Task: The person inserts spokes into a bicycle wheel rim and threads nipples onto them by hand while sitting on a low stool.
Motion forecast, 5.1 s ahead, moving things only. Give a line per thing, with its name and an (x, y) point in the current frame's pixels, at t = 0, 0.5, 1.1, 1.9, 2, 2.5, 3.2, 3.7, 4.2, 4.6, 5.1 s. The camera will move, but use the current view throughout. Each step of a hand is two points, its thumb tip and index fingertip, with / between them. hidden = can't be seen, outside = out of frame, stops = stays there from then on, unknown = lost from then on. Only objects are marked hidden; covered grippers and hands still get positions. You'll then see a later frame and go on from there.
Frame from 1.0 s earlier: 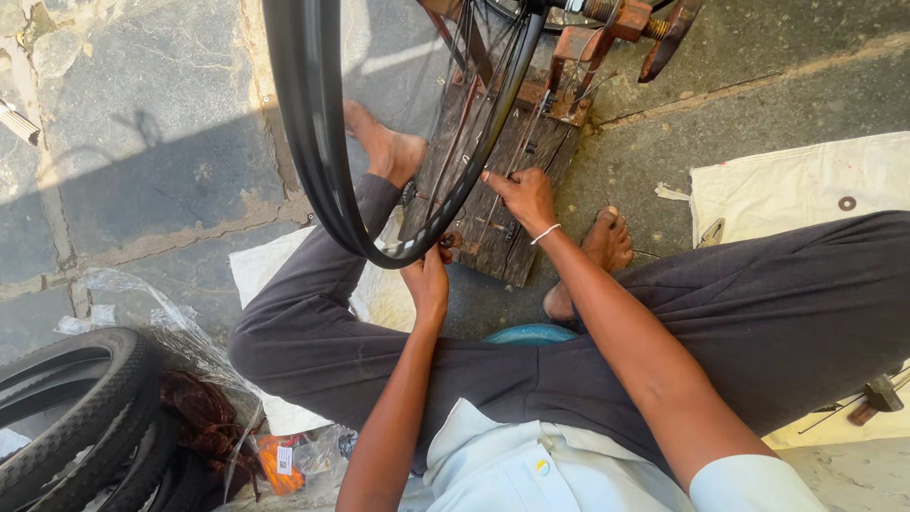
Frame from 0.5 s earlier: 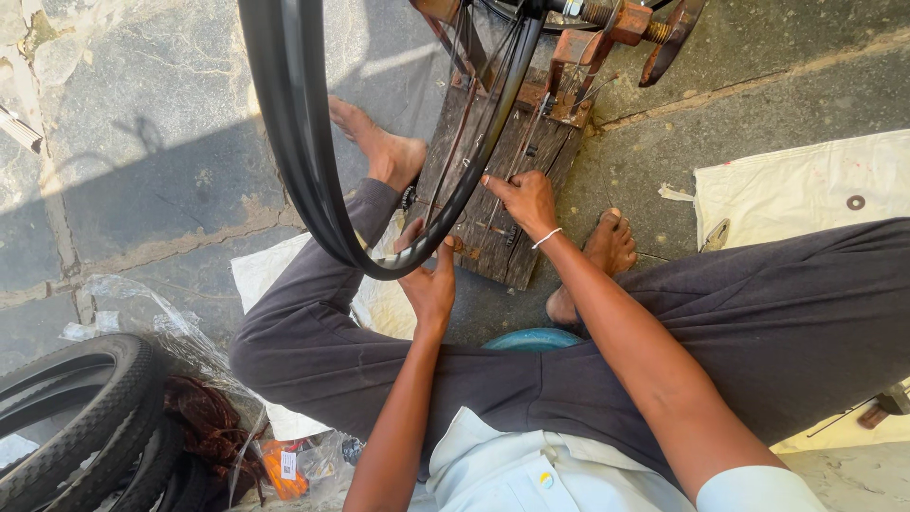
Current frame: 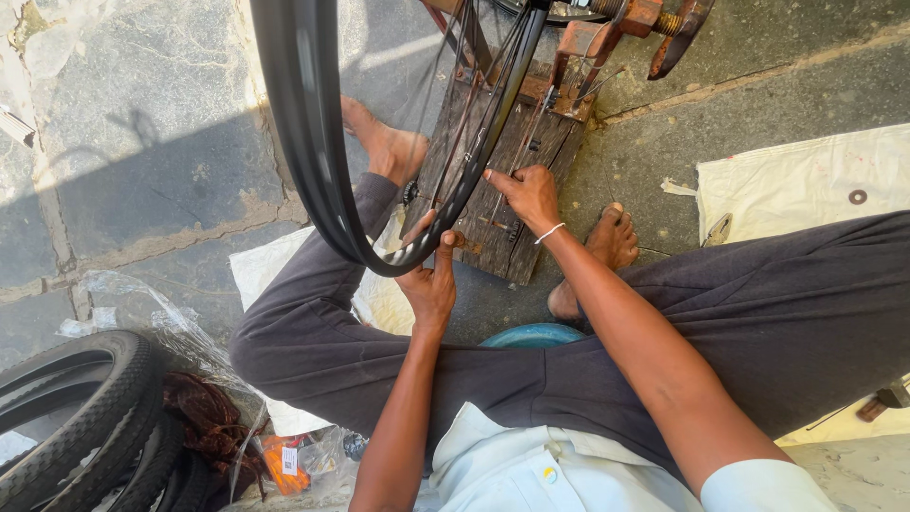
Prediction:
black spoked bicycle wheel: (398, 107) (400, 107) (392, 134) (398, 126) (398, 129) (396, 127) (389, 173) (397, 148) (399, 126) (411, 102) (435, 0)
small round metal spoke wrench: hidden hidden hidden hidden hidden hidden hidden hidden hidden (506, 194) (377, 185)
left hand: (450, 235)/(431, 214) (394, 253)/(369, 248) (375, 175)/(296, 130) (457, 255)/(431, 235) (452, 250)/(421, 225) (449, 245)/(428, 226) (251, 232)/(203, 189) (393, 236)/(357, 218) (451, 234)/(433, 216) (395, 288)/(383, 261) (332, 209)/(346, 199)
right hand: (480, 168)/(512, 197) (480, 169)/(508, 199) (480, 169)/(506, 199) (477, 167)/(510, 197) (478, 167)/(509, 197) (482, 169)/(512, 198) (482, 170)/(509, 200) (481, 170)/(509, 199) (476, 164)/(506, 196) (488, 203)/(504, 199) (370, 210)/(375, 151)

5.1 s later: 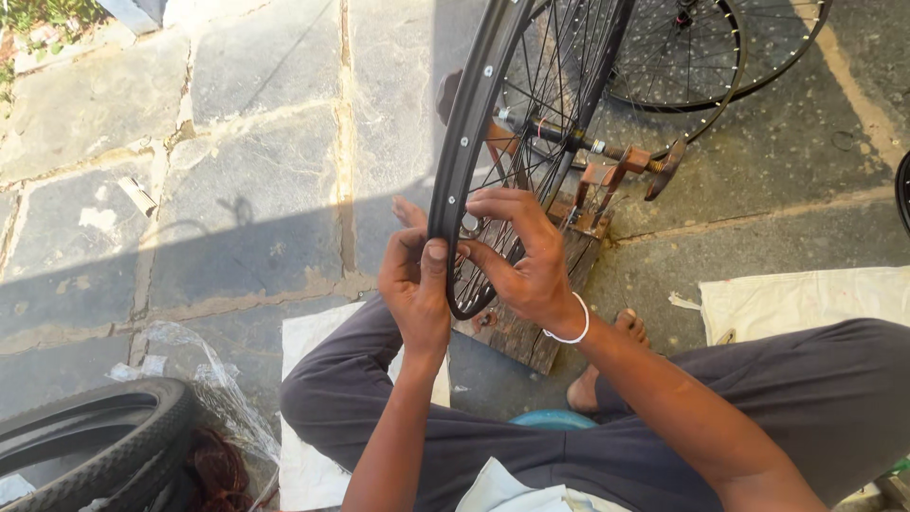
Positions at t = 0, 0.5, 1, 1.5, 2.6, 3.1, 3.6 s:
black spoked bicycle wheel: (526, 135) (550, 119) (539, 120) (528, 121) (525, 194) stops
small round metal spoke wrench: (468, 232) (480, 188) (486, 160) (492, 133) (587, 301) (550, 306) (479, 310)
left hand: (434, 246)/(439, 245) (446, 197)/(453, 182) (439, 204)/(453, 203) (467, 119)/(449, 90) (490, 241)/(484, 242) stops
right hand: (459, 249)/(472, 210) (480, 203)/(475, 166) (474, 212)/(467, 173) (494, 153)/(495, 137) (597, 298)/(589, 303) (555, 312)/(546, 316) (455, 327)/(481, 316)

